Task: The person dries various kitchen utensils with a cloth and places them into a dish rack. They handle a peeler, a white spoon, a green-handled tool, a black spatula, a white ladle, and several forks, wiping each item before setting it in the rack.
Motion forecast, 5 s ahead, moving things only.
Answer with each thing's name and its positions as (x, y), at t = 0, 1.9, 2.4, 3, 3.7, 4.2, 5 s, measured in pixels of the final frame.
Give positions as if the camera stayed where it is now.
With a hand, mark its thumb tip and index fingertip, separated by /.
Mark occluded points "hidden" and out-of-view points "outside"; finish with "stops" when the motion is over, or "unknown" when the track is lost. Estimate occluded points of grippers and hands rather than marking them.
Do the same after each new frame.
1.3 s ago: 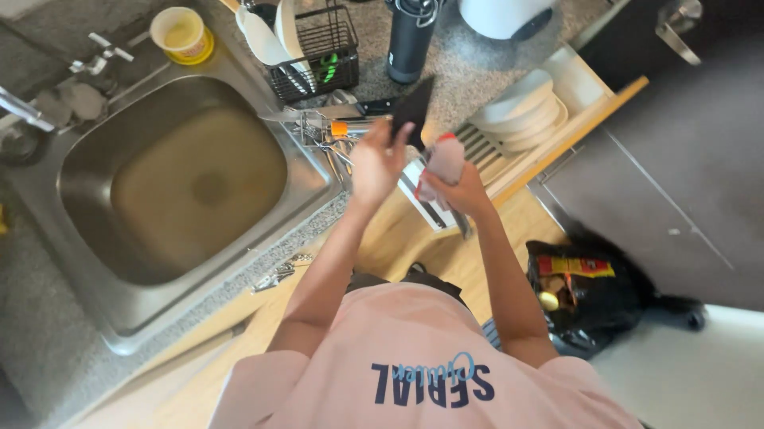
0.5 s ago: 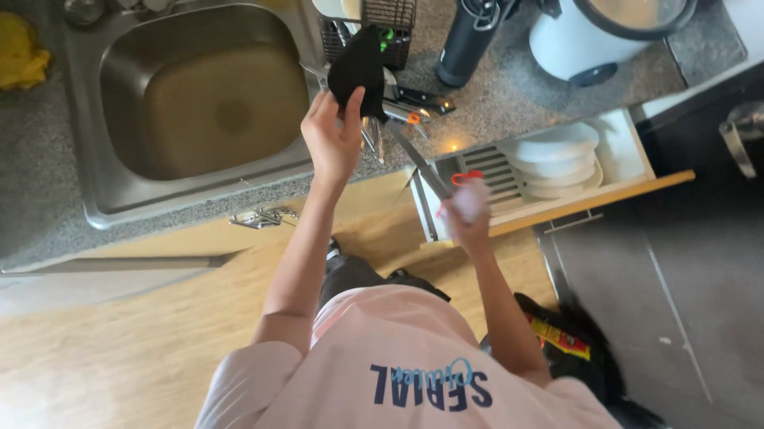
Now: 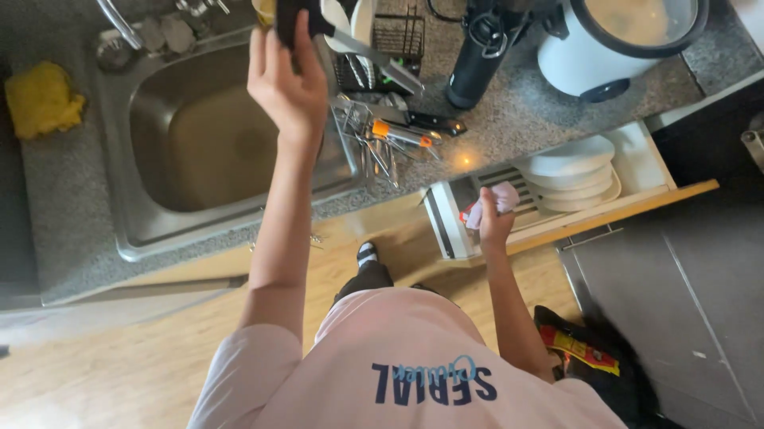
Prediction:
black spatula with metal handle: (340, 38) hidden hidden (415, 22) (395, 37) (395, 37) (406, 28)
pink cloth with red trim: (492, 204) (442, 137) (459, 129) (463, 128) (449, 114) (504, 87) (450, 93)
right hand: (486, 192)/(488, 194) (438, 170)/(456, 165) (458, 165)/(476, 153) (459, 164)/(477, 155) (461, 145)/(465, 122) (496, 102)/(516, 82) (417, 30)/outside

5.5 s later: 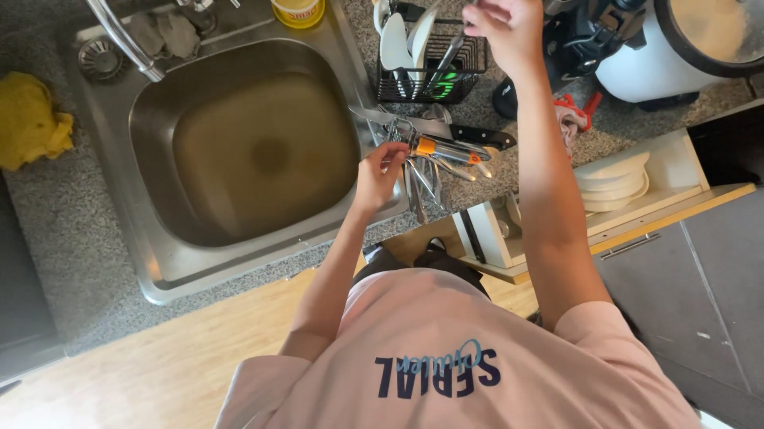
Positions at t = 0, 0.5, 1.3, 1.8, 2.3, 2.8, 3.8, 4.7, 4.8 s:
black spatula with metal handle: (456, 45) hidden hidden hidden (647, 21) stops
white rice paddle: (394, 48) (394, 48) (394, 48) (401, 41) (422, 33) (465, 48) (486, 52) stops
cream plastic serving spoon: (421, 38) (421, 38) (421, 38) (428, 38) (450, 26) (472, 14) (494, 40) stops
white ladle: (381, 14) (381, 14) (381, 14) (381, 14) (381, 14) (381, 14) (386, 24) (392, 34) (393, 29)
metal utensil with dark head: hidden hidden hidden hidden hidden (411, 11) (407, 18) (459, 5) (464, 4)
left hand: (402, 154)/(405, 147) (411, 153)/(415, 146) (428, 93)/(429, 81) (424, 53)/(398, 35) (406, 47)/(411, 23) (439, 49)/(453, 35) (402, 47)/(387, 34) (385, 37)/(377, 36) (388, 33)/(379, 32)

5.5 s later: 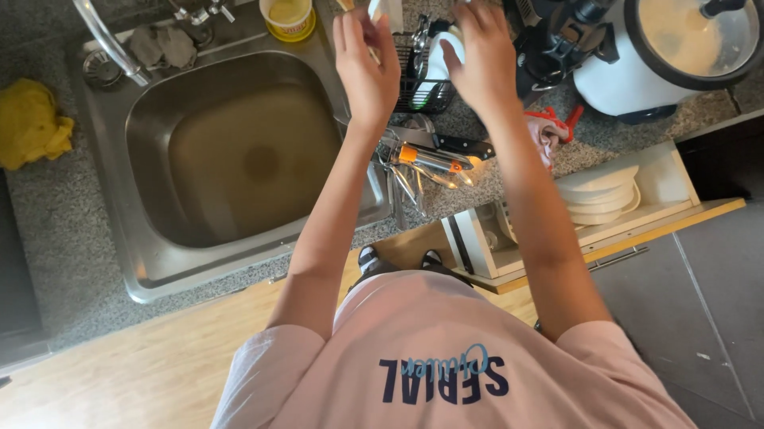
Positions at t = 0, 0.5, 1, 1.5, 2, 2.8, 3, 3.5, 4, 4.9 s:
white ladle: (375, 14) (388, 28) (432, 40) (482, 58) stops
wooden spatula: (345, 5) (345, 5) (345, 5) (345, 5) (370, 18) outside hidden hidden hidden hidden
left hand: (381, 20)/(371, 23) (380, 40)/(369, 41) (415, 52)/(410, 34) (393, 59)/(389, 43) (368, 8)/(357, 5) (537, 6)/outside outside (478, 59)/(464, 27) (449, 47)/(440, 12) (371, 153)/(369, 139)
right hand: (448, 41)/(456, 13) (455, 78)/(466, 55) (459, 74)/(452, 31) (459, 71)/(477, 31) (471, 66)/(501, 35) outside outside unknown

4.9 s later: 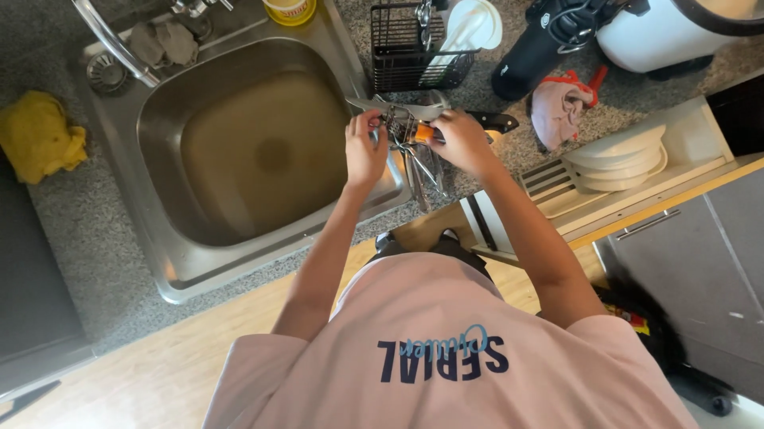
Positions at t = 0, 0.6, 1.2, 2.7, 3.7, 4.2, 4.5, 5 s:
peeler with orange band: (426, 133) (457, 86) (457, 24) (442, 48) stops
black-handled kitchen knife: (430, 113) (430, 113) (430, 113) (432, 118) (472, 35) outside (529, 13) (559, 52)
left hand: (381, 128)/(378, 114) (377, 123)/(373, 105) (445, 81)/(438, 41) (383, 127)/(381, 117) (410, 103)/(401, 87) (478, 15)/outside (461, 2)/outside (512, 117)/(516, 95)
right hand: (428, 140)/(432, 126) (452, 100)/(457, 86) (459, 34)/(461, 15) (457, 128)/(456, 115) (472, 92)/(484, 63) (525, 34)/(552, 3) (526, 45)/(548, 19) (573, 116)/(587, 89)

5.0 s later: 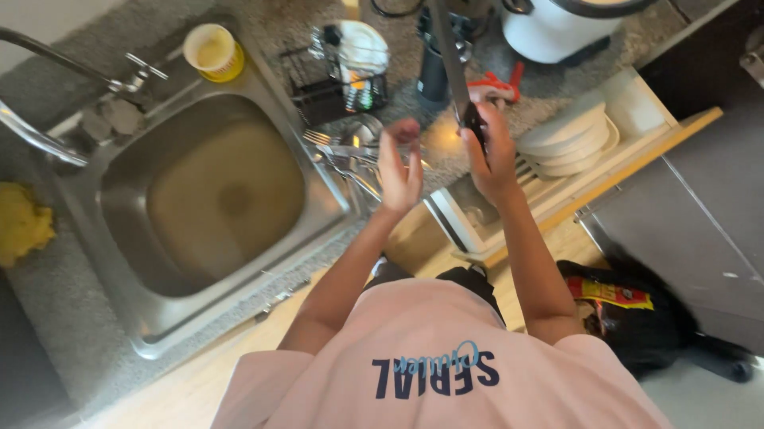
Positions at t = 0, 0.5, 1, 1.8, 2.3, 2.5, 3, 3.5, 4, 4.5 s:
black-handled kitchen knife: (455, 74) (558, 137) (539, 149) (475, 163) hidden hidden hidden hidden hidden hidden
left hand: (415, 143)/(412, 124) (511, 196)/(514, 188) (514, 206)/(513, 201) (484, 197)/(481, 190) (472, 199)/(467, 198) (471, 197)/(467, 190) (470, 198)/(466, 191) (465, 213)/(465, 202) (457, 204)/(454, 196) (451, 175)/(452, 154)
right hand: (466, 133)/(472, 107) (615, 164)/(612, 142) (567, 167)/(566, 159) (475, 145)/(472, 146) (454, 106)/(452, 107) (481, 99)/(477, 100) (437, 80)/(434, 81) (421, 87)/(418, 88) (441, 122)/(438, 122) (440, 174)/(438, 173)

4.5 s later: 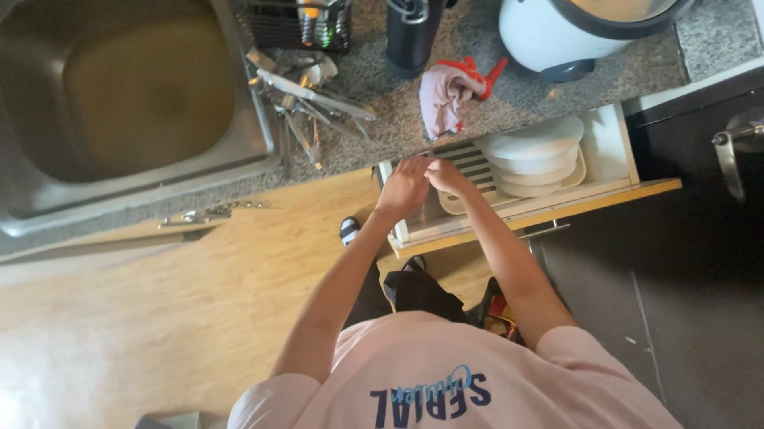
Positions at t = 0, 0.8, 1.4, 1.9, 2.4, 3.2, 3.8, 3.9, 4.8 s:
silver table knife: (316, 97) (374, 130) (380, 119) (316, 42) (314, 42) (312, 42) hidden hidden hidden
silver fork and spoon bunch: (301, 133) (301, 133) (328, 187) (328, 173) (333, 153) (331, 132) (279, 46) (278, 51) (308, 45)
silver spoon: hidden hidden hidden hidden hidden hidden (322, 160) (322, 160) (346, 142)
left hand: (425, 181)/(431, 158) (357, 165)/(342, 156) (359, 158)/(336, 145) (373, 158)/(344, 152) (362, 154)/(353, 153) (357, 141)/(349, 137) (311, 30)/(308, 24) (291, 1)/outside (305, 20)/(287, 20)
right hand: (422, 171)/(421, 169) (392, 140)/(392, 135) (394, 137)/(398, 130) (313, 20)/(332, 41) unknown

